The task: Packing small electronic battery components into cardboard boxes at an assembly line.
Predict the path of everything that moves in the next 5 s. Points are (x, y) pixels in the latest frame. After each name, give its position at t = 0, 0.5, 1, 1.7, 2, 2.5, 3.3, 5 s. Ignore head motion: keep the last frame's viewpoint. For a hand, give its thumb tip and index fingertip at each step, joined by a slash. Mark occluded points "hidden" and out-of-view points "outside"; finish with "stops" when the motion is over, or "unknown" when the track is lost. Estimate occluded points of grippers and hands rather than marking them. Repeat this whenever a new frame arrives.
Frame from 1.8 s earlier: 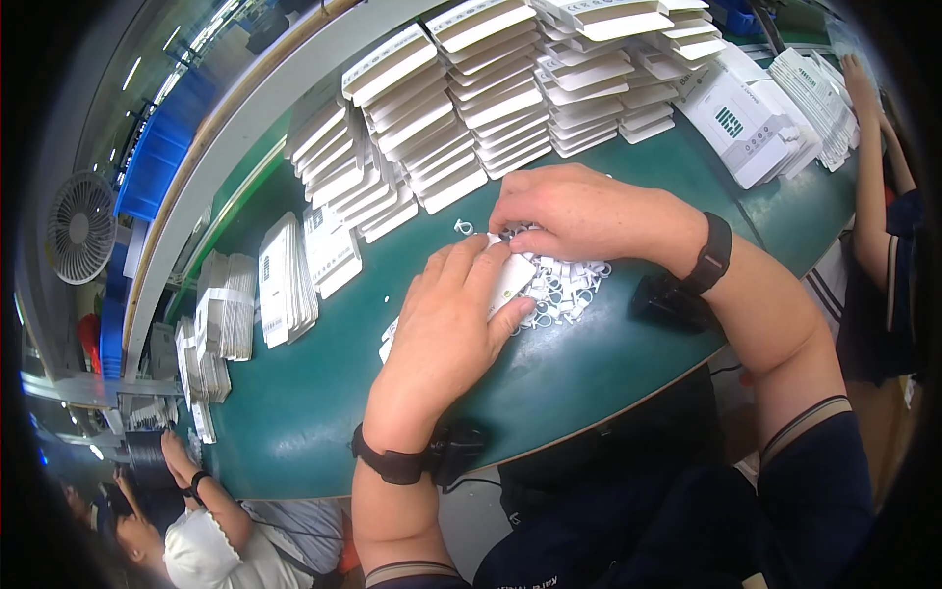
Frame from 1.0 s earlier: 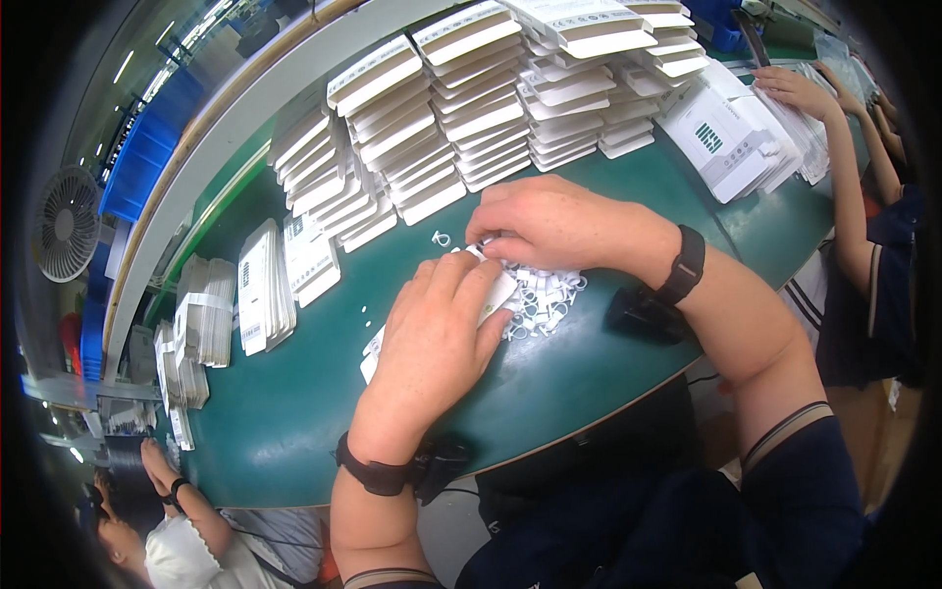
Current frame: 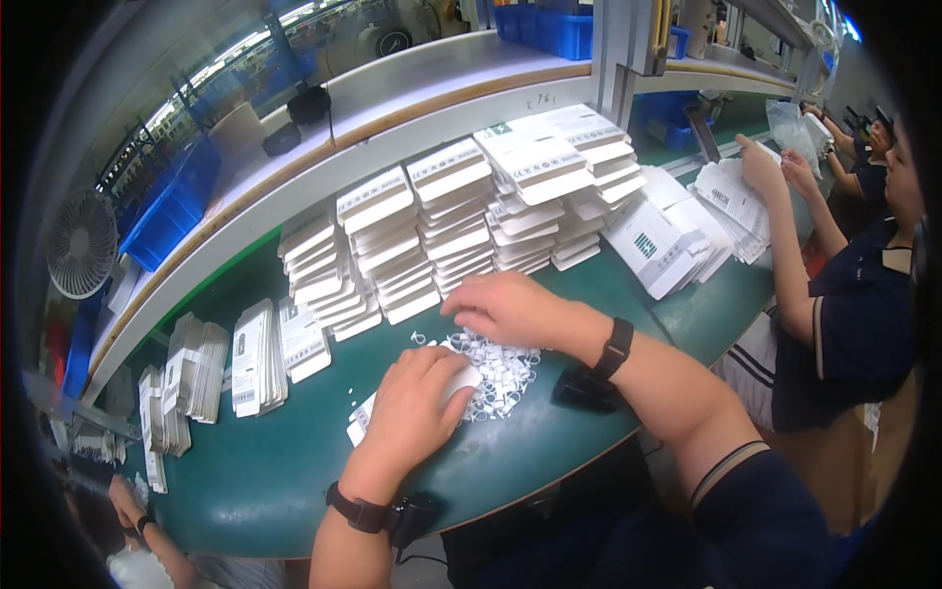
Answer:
small stack of flat white boxes: (303, 340) (303, 340) (303, 340) (303, 340) (303, 340) (303, 340) (303, 318) (250, 300)
left hand: (468, 392)/(465, 363) (465, 384)/(465, 362) (444, 364)/(446, 348) (325, 311)/(303, 291) (344, 317)/(321, 289) (308, 345)/(296, 315) (299, 327)/(291, 320) (252, 332)/(259, 332)
right hand: (461, 319)/(450, 309) (468, 337)/(453, 325) stops

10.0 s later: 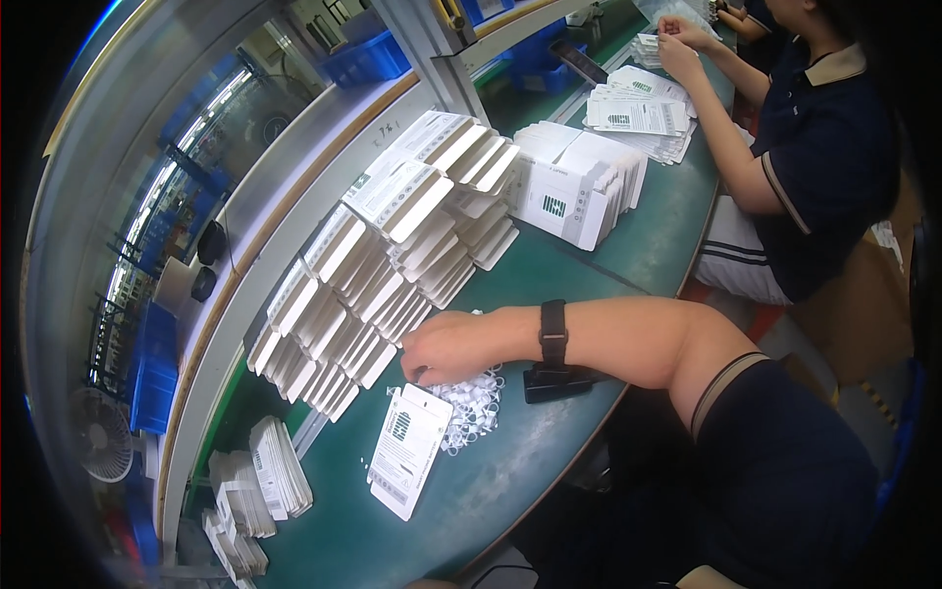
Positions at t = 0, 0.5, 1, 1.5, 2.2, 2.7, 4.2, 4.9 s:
flat white battery box with green logo: (271, 468) (271, 468) (271, 468) (271, 468) (271, 468) (271, 468) (257, 447) (245, 445)

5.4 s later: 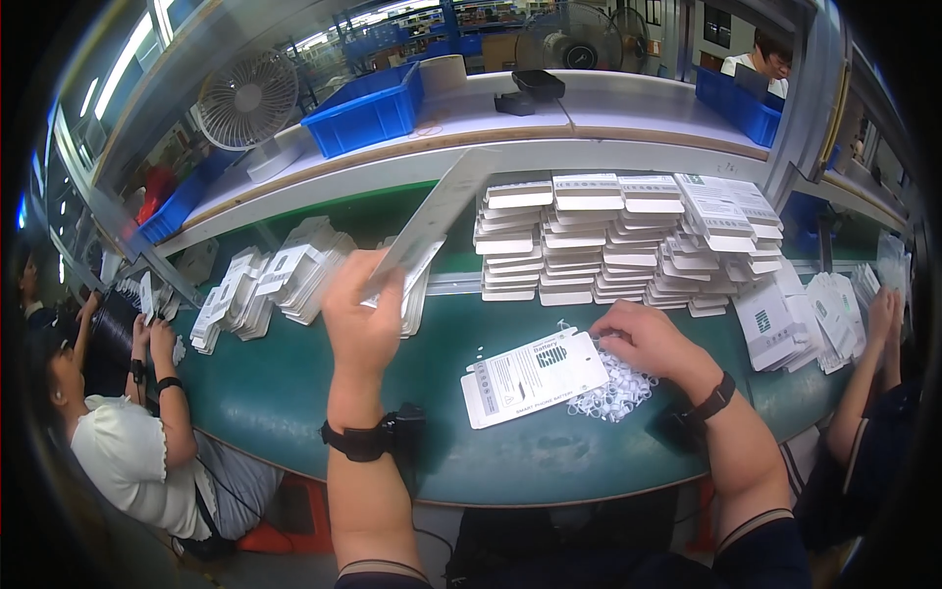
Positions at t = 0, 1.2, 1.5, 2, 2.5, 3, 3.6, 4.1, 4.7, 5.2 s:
flat white battery box with green logo: (428, 224) (633, 397) (583, 363) (585, 358) (576, 361) (595, 390) (594, 396) (595, 399) (595, 405) (593, 413)
left hand: (394, 272)/(398, 253) (599, 419)/(613, 411) (585, 382)/(599, 362) (517, 308)/(550, 308) (534, 318)/(547, 316) (561, 344)/(573, 340) (563, 348)/(572, 347) (566, 352)/(574, 349) (572, 358)/(581, 355) (573, 363)/(578, 357)
right hand: (605, 343)/(597, 332) (630, 396)/(605, 399) (603, 364)/(578, 354) (591, 361)/(573, 350) (588, 366)/(572, 341) (590, 365)/(569, 315) (585, 368)/(566, 325) (586, 365)/(567, 325) (595, 350)/(572, 317) (587, 363)/(573, 339)

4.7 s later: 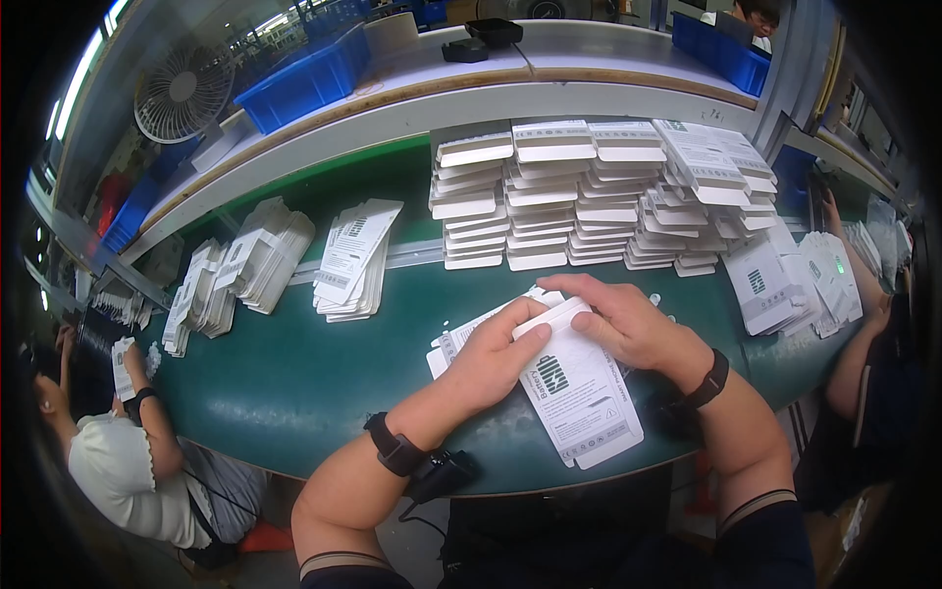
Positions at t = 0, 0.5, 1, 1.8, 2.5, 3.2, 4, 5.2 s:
flat white battery box with green logo: (575, 383) (573, 391) (573, 393) (568, 389) (554, 384) (549, 391) (547, 389) (549, 398)
right hand: (573, 319)/(545, 282) (564, 333)/(548, 307) (563, 336)/(549, 308) (564, 331)/(535, 272) (558, 334)/(540, 294) (556, 341)/(553, 310) stops

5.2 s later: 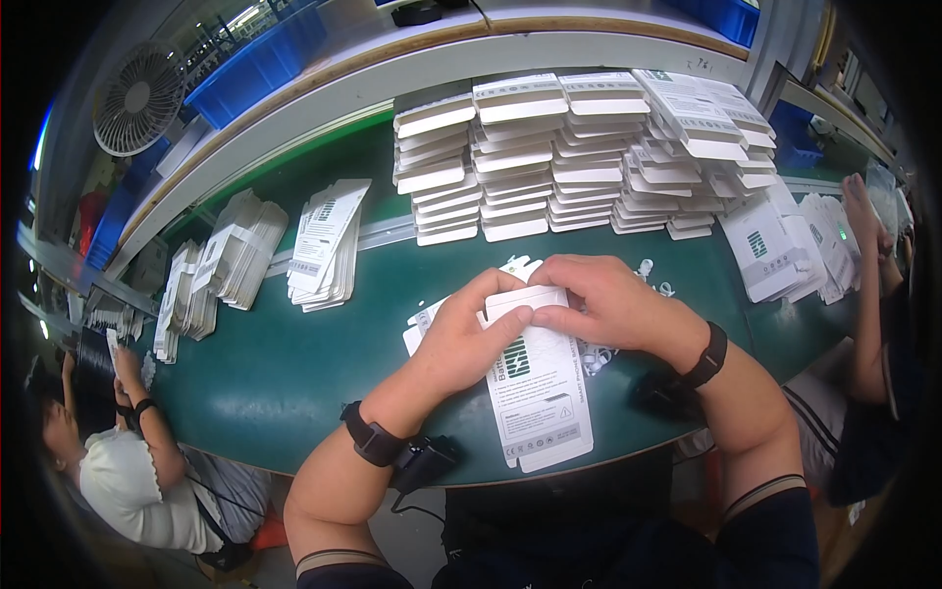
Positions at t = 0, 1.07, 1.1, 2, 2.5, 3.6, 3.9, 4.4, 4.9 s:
left hand: (528, 312)/(525, 300) (528, 311)/(525, 299) (529, 312)/(525, 299) (485, 269)/(524, 292) (519, 300)/(532, 293) (527, 321)/(524, 303) (527, 321)/(524, 302) (525, 323)/(523, 303) (519, 317)/(516, 304)

